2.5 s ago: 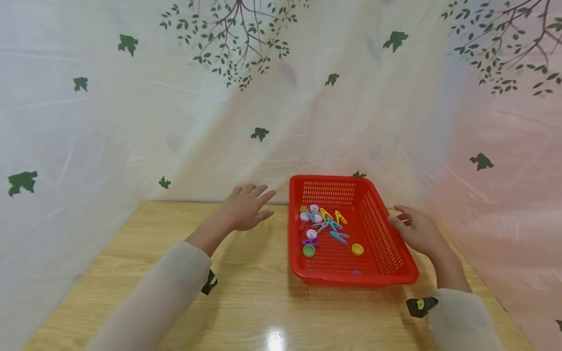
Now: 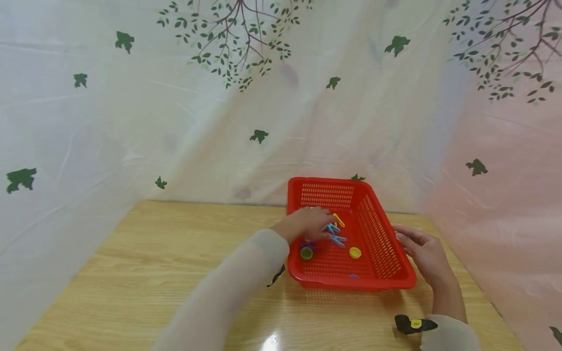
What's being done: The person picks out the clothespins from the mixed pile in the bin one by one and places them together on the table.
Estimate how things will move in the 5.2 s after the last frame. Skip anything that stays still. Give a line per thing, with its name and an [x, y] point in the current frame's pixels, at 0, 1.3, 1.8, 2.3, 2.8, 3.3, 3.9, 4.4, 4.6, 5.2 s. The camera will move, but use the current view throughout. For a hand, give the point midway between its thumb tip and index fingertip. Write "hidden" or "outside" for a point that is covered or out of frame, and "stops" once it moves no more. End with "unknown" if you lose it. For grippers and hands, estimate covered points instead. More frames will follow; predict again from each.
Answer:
left hand: [335, 232] [338, 245] [340, 252] [336, 242] [334, 247] [337, 245] [333, 247] [333, 249] [332, 250] [336, 246]

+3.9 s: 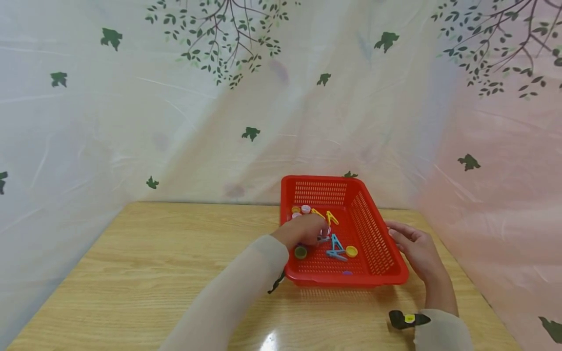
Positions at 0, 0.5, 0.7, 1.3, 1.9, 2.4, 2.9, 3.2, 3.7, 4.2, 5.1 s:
gray clothespin: [323, 239] [324, 241] [324, 242] [327, 239] [328, 231] [329, 229] [327, 225] [325, 222] [314, 216] [293, 213] [237, 212]
left hand: [324, 243] [324, 245] [323, 246] [327, 242] [332, 237] [333, 233] [329, 229] [327, 225] [317, 221] [296, 216] [240, 214]

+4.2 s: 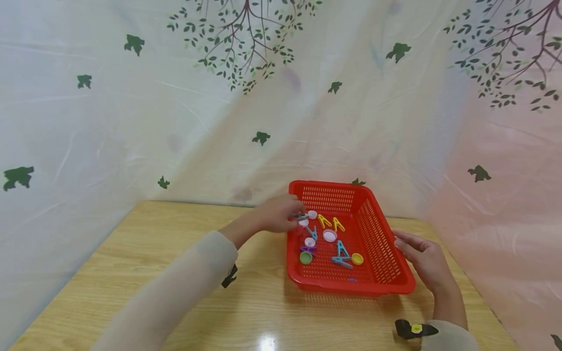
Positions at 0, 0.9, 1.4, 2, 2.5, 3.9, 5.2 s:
gray clothespin: [300, 217] [245, 214] [220, 216] [191, 222] [177, 221] [162, 226] [163, 229]
left hand: [303, 221] [248, 216] [223, 218] [194, 222] [182, 222] [167, 230] [209, 196]

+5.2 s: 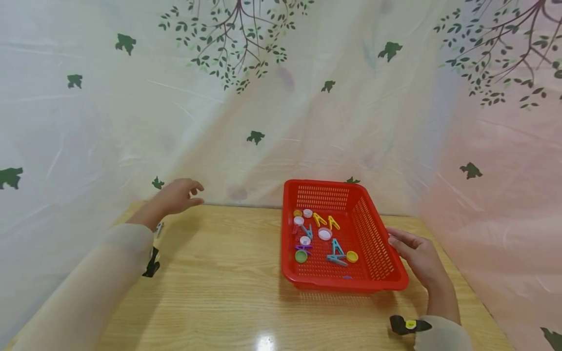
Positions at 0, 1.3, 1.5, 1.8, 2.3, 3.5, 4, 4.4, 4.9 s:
left hand: [204, 196] [286, 196] [298, 202] [310, 208] [319, 224] [324, 241] [320, 242] [324, 248] [326, 254]

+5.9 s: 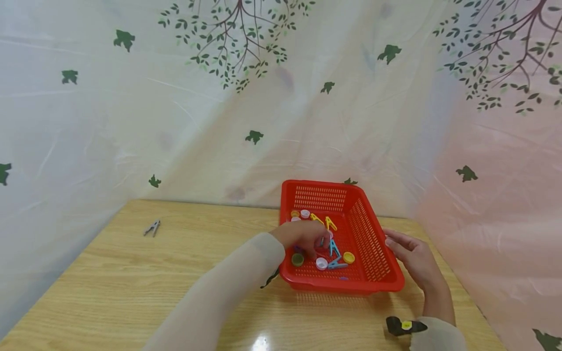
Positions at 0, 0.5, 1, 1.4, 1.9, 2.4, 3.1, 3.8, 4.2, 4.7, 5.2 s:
red clothespin: hidden hidden [323, 242] [327, 232] [320, 224] [308, 219] [289, 212] [257, 206] [238, 204] [213, 207] [190, 212]
left hand: [322, 256] [323, 255] [326, 252] [331, 237] [324, 231] [314, 224] [290, 213] [257, 206] [240, 205] [215, 209] [193, 216]

